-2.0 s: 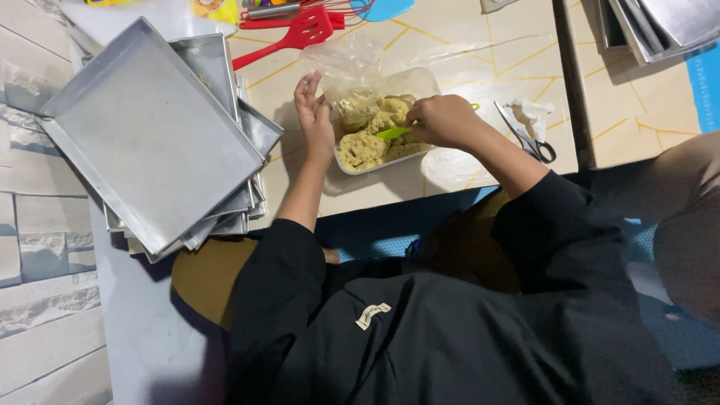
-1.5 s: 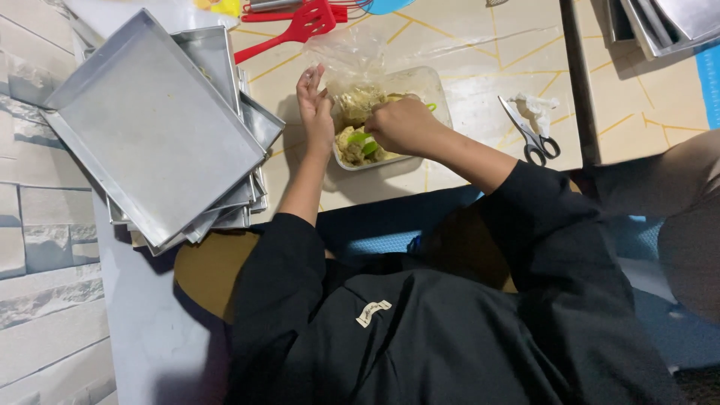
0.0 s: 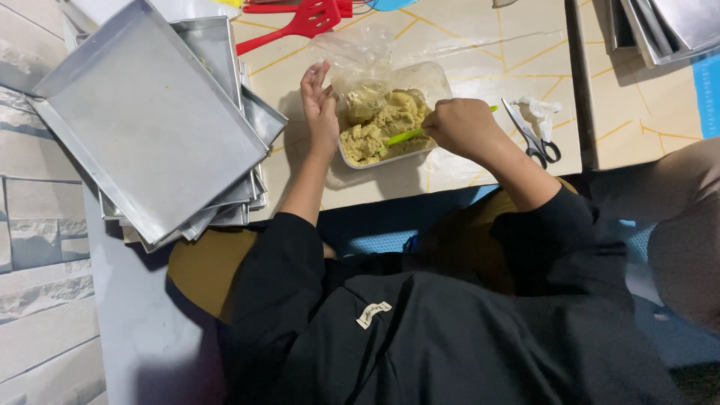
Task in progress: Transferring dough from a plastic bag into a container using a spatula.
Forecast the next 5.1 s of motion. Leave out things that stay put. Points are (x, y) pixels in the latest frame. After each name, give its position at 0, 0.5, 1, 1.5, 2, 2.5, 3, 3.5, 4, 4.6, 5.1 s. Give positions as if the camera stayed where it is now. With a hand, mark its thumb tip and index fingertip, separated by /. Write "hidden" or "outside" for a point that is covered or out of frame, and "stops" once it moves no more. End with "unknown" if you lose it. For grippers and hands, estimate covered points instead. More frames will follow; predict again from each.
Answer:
green silicone spatula: (428, 129) (422, 130) (391, 138) (388, 135) (390, 126) (401, 137) (392, 134) (428, 126) (447, 99) (419, 133) (414, 149)
right hand: (431, 129)/(430, 128) (420, 132)/(418, 129) (398, 143)/(392, 137) (400, 133)/(397, 130) (392, 132)/(379, 125) (415, 138)/(400, 144) (405, 135)/(390, 133) (445, 129)/(431, 124) (445, 101)/(453, 110) (423, 140)/(427, 147) (411, 154)/(405, 150)

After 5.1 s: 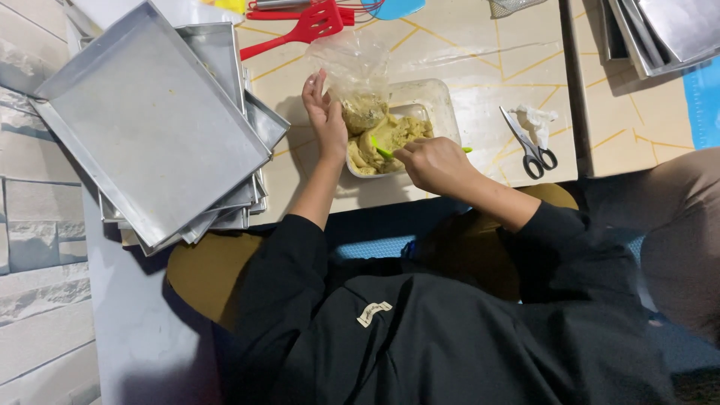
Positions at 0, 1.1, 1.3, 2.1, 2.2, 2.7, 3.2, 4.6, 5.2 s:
green silicone spatula: (414, 153) (414, 146) (408, 148) (393, 150) (394, 151) (398, 151) (459, 128) (417, 91) (420, 104)
clear plastic piping bag with dough: (356, 85) (354, 85) (355, 86) (356, 86) (357, 86) (358, 88) (365, 95) (386, 128) (391, 125)
left hand: (337, 106)/(316, 76) (336, 99)/(314, 74) (336, 105)/(312, 75) (336, 103)/(316, 76) (335, 104)/(317, 76) (339, 107)/(319, 73) (308, 72)/(312, 67) (346, 104)/(345, 126) (327, 68)/(334, 101)
right hand: (412, 158)/(406, 154) (411, 149)/(405, 146) (402, 155)/(396, 150) (396, 153)/(388, 148) (398, 153)/(389, 149) (402, 150)/(393, 146) (469, 129)/(459, 121) (434, 83)/(440, 91) (454, 100)/(451, 93)

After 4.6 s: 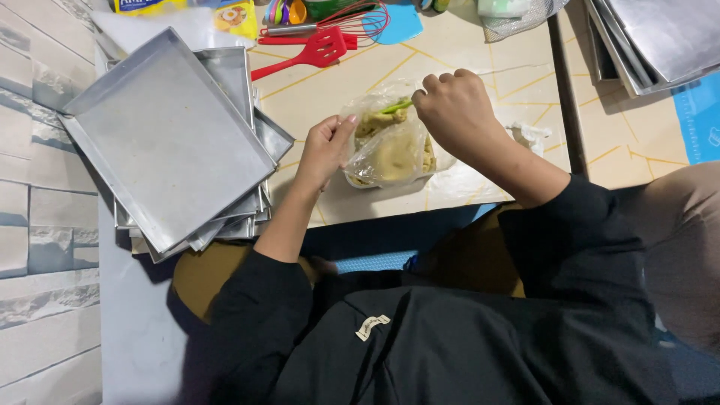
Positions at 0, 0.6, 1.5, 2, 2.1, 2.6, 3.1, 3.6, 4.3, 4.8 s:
green silicone spatula: (414, 101) (416, 112) (455, 167) stops
clear plastic piping bag with dough: (388, 141) (393, 138) (389, 113) (403, 93) (391, 84) (382, 110) (358, 100) (361, 105) (362, 104) (383, 87)
left hand: (351, 119)/(350, 139) (335, 86)/(340, 116) (309, 55)/(319, 76) (317, 29)/(327, 52) (286, 52)/(317, 56) (397, 100)/(391, 78) (328, 59)/(339, 88) (319, 57)/(337, 89) (353, 75)/(353, 92) (384, 51)/(380, 47)
right hand: (433, 100)/(438, 108) (451, 115)/(448, 110) (429, 87)/(430, 91) (453, 73)/(452, 75) (447, 66)/(442, 68) (408, 79)/(408, 84) (413, 115)/(413, 89) (398, 143)/(399, 130) (379, 151)/(386, 126) (373, 134)/(388, 83)

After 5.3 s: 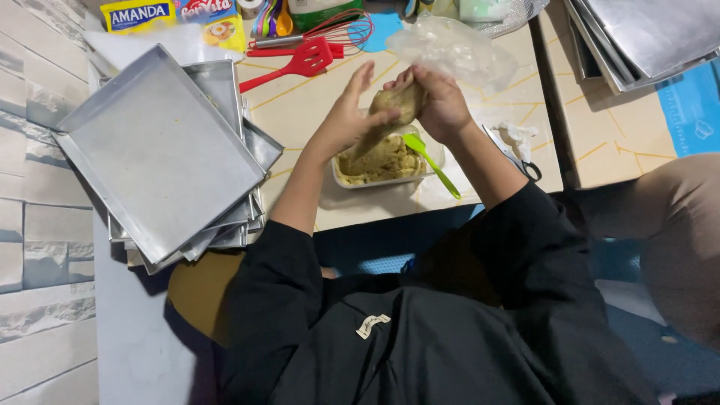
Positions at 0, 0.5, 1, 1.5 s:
clear plastic piping bag with dough: (403, 99) (411, 100) (414, 100) (420, 99)
left hand: (399, 118)/(373, 63) (407, 142)/(398, 119) (412, 138)/(407, 118) (419, 137)/(414, 115)
right hand: (418, 68)/(406, 82) (403, 81)/(397, 77) (433, 56)/(432, 81) (448, 40)/(436, 80)

